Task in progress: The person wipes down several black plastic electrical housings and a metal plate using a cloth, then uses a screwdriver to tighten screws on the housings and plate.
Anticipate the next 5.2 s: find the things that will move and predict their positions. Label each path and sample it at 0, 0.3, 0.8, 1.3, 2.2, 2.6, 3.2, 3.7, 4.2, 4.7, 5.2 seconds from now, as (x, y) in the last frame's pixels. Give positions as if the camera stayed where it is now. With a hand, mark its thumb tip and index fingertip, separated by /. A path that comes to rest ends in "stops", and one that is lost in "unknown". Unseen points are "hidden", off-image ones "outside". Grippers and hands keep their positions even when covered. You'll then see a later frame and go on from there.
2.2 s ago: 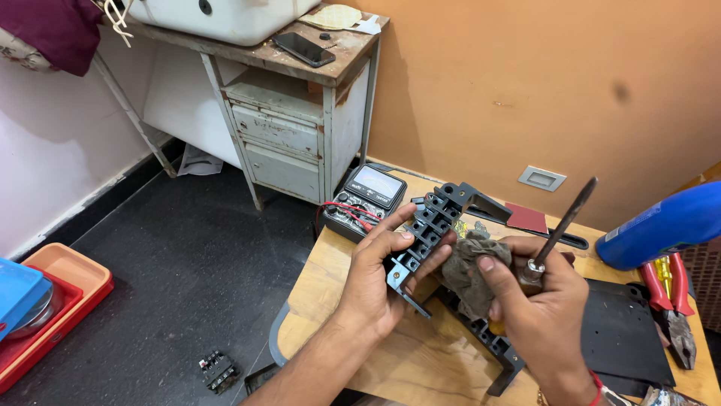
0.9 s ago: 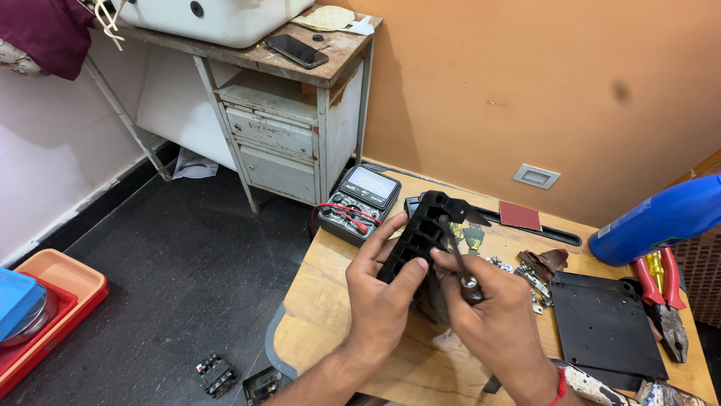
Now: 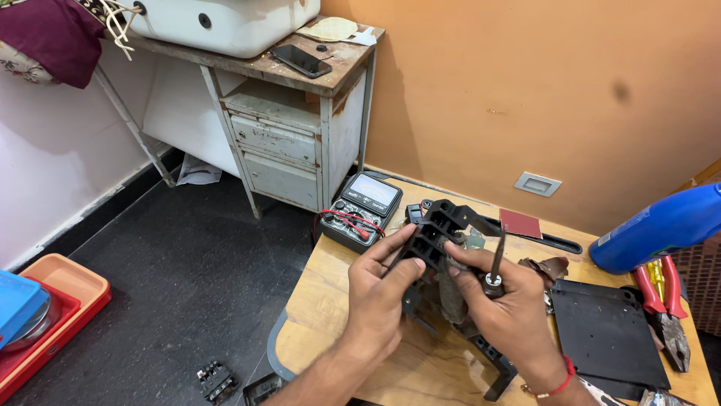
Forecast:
black plastic slotted housing: (425, 248) (420, 251) (428, 261) (429, 257) (425, 272) (424, 257) (438, 241) (420, 237) (428, 256) (434, 296) (422, 270)
grey cleaning cloth: (452, 293) (436, 269) (452, 315) (469, 294) (449, 309) (480, 296) (443, 303) (439, 290) (454, 317) (452, 241) (562, 268)
flathead screwdriver with amber handle: (492, 281) (468, 293) (468, 292) (530, 289) (465, 292) (569, 302) (488, 315) (471, 330) (491, 317) (471, 290) (693, 231)
left hand: (417, 264)/(415, 229) (424, 273)/(411, 231) (433, 288)/(419, 243) (417, 278)/(420, 242) (430, 296)/(415, 252) (404, 268)/(417, 237) (424, 254)/(429, 229) (420, 257)/(410, 221) (444, 279)/(395, 219) (461, 295)/(414, 224) (423, 294)/(382, 224)
right hand: (459, 273)/(452, 247) (455, 285)/(448, 254) (473, 300)/(462, 282) (484, 279)/(476, 253) (459, 296)/(461, 287) (520, 295)/(508, 277) (453, 306)/(458, 285) (437, 322)/(436, 297) (465, 305)/(462, 292) (450, 260)/(464, 263) (647, 203)/(653, 218)

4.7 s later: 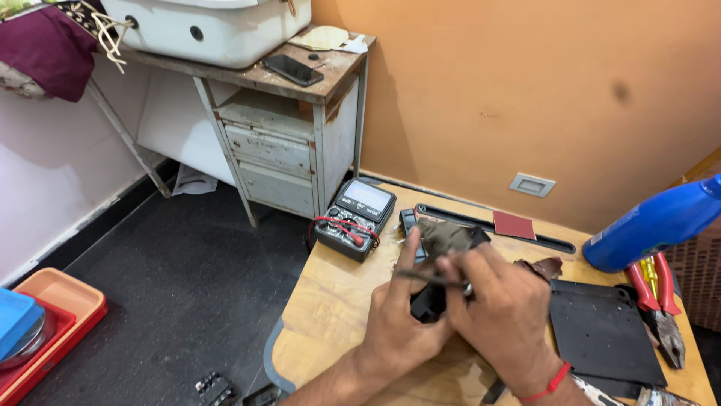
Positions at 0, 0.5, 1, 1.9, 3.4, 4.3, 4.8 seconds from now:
black plastic slotted housing: (429, 295) (418, 270) (379, 272) (382, 290) stops
grey cleaning cloth: (446, 240) (558, 264) (623, 316) outside (671, 363) (713, 398) outside
flathead screwdriver with amber handle: (465, 289) (686, 224) outside outside (690, 354) outside outside
black metal plate: (603, 333) (603, 333) (603, 333) (603, 333) (615, 295) (629, 272) (623, 273)
left hand: (456, 294)/(408, 225) (419, 294)/(376, 225) (362, 276)/(355, 242) (500, 290)/(485, 280) (588, 303)/(574, 302) (541, 304)/(542, 289) (574, 287)/(581, 282)
right hand: (444, 259)/(458, 262) (640, 198)/(646, 213) outside outside (650, 342)/(660, 336) (714, 357)/outside outside

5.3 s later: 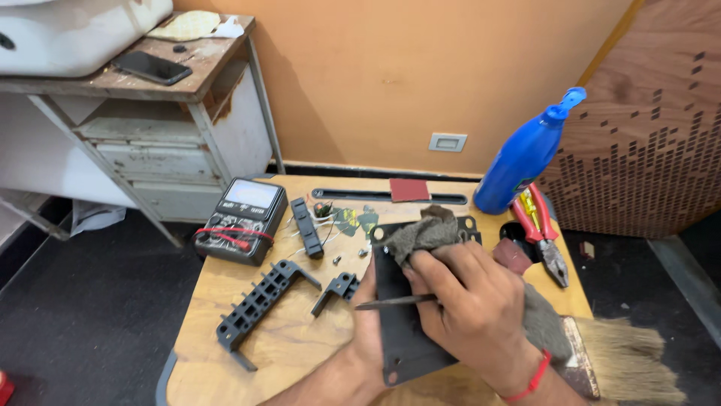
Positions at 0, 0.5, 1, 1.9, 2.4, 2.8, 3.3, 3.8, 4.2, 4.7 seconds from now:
grey cleaning cloth: (434, 237) (357, 238) (432, 299) (488, 295) (403, 278) (393, 274) (416, 277) (463, 294) (486, 289) (454, 312)
flathead screwdriver with amber handle: (428, 298) (390, 325) (350, 353) (377, 259) (517, 217) (494, 238) (517, 318) stops
black metal plate: (415, 310) (399, 323) (403, 268) (389, 347) (375, 348) (367, 356) (375, 344) (390, 365) (425, 252) (381, 237)
left hand: (374, 254)/(435, 256) (390, 265)/(434, 245) (371, 246)/(435, 236) (356, 273)/(404, 265) (344, 280)/(378, 256) (338, 275)/(375, 247) (345, 220)/(420, 229) (344, 305)/(420, 266) (330, 298)/(409, 267) (360, 247)/(373, 233)
right hand: (417, 269)/(418, 253) (394, 258)/(380, 233) (361, 339)/(340, 293) (389, 262)/(378, 242) (513, 223)/(528, 214) (496, 249)/(508, 244) (344, 370)/(352, 249) (354, 289)/(372, 281) (516, 131)/(496, 187) (456, 237)/(438, 201)

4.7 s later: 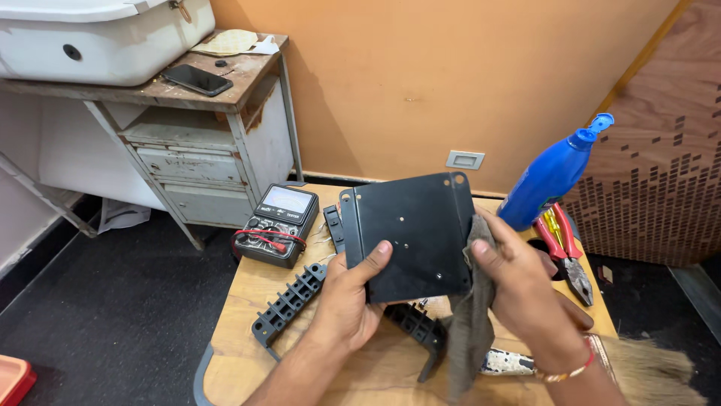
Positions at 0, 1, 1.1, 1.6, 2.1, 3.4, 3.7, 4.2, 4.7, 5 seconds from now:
grey cleaning cloth: (473, 310) (475, 314) (479, 308) (445, 318) (491, 315) (412, 217) (396, 240) (389, 259) (429, 225) (369, 259)
black metal plate: (408, 237) (400, 267) (406, 274) (389, 243) (431, 247) (384, 258) (391, 223) (384, 235) (365, 235) (391, 223)
left hand: (388, 246)/(397, 234) (391, 283)/(400, 272) (397, 291)/(406, 284) (379, 263)/(386, 253) (425, 271)/(431, 252) (346, 238)/(411, 223) (325, 225)/(387, 215) (324, 214)/(388, 205) (305, 223)/(367, 203) (318, 234)/(385, 240)
right hand: (477, 240)/(458, 208) (461, 218)/(465, 212) (460, 196)/(466, 188) (463, 243)/(461, 227) (501, 228)/(499, 225) (404, 297)/(416, 224) (386, 353)/(378, 267) (402, 308)/(387, 289) (452, 268)/(439, 253) (378, 306)/(375, 288)

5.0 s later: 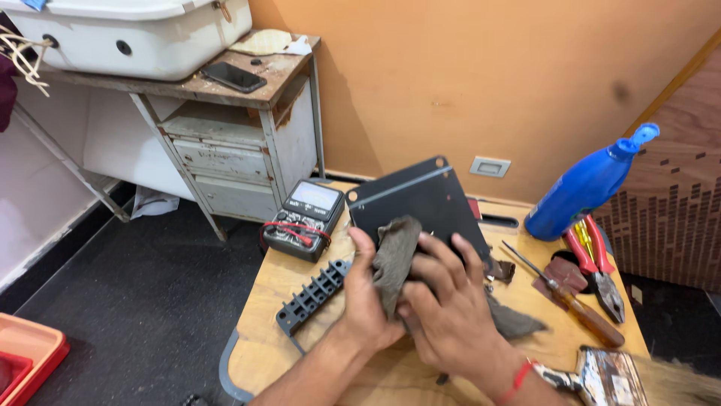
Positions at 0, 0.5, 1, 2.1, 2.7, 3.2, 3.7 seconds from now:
grey cleaning cloth: (397, 259) (430, 194) (473, 313) (485, 311) (515, 296) (469, 302) (469, 270)
black metal plate: (420, 226) (416, 262) (427, 285) (444, 322) (443, 288) (428, 265) (438, 258)
left hand: (346, 232)/(413, 241) (379, 249)/(434, 247) (445, 298)/(446, 289) (449, 308)/(450, 300) (427, 289)/(435, 270) (433, 279)/(436, 264) (427, 286)/(425, 284)
right hand: (403, 307)/(401, 289) (448, 180)/(461, 133) (406, 210)/(427, 225) (395, 223)/(411, 219) (481, 178)/(499, 167) (444, 238)/(452, 229) (471, 231)/(466, 228)

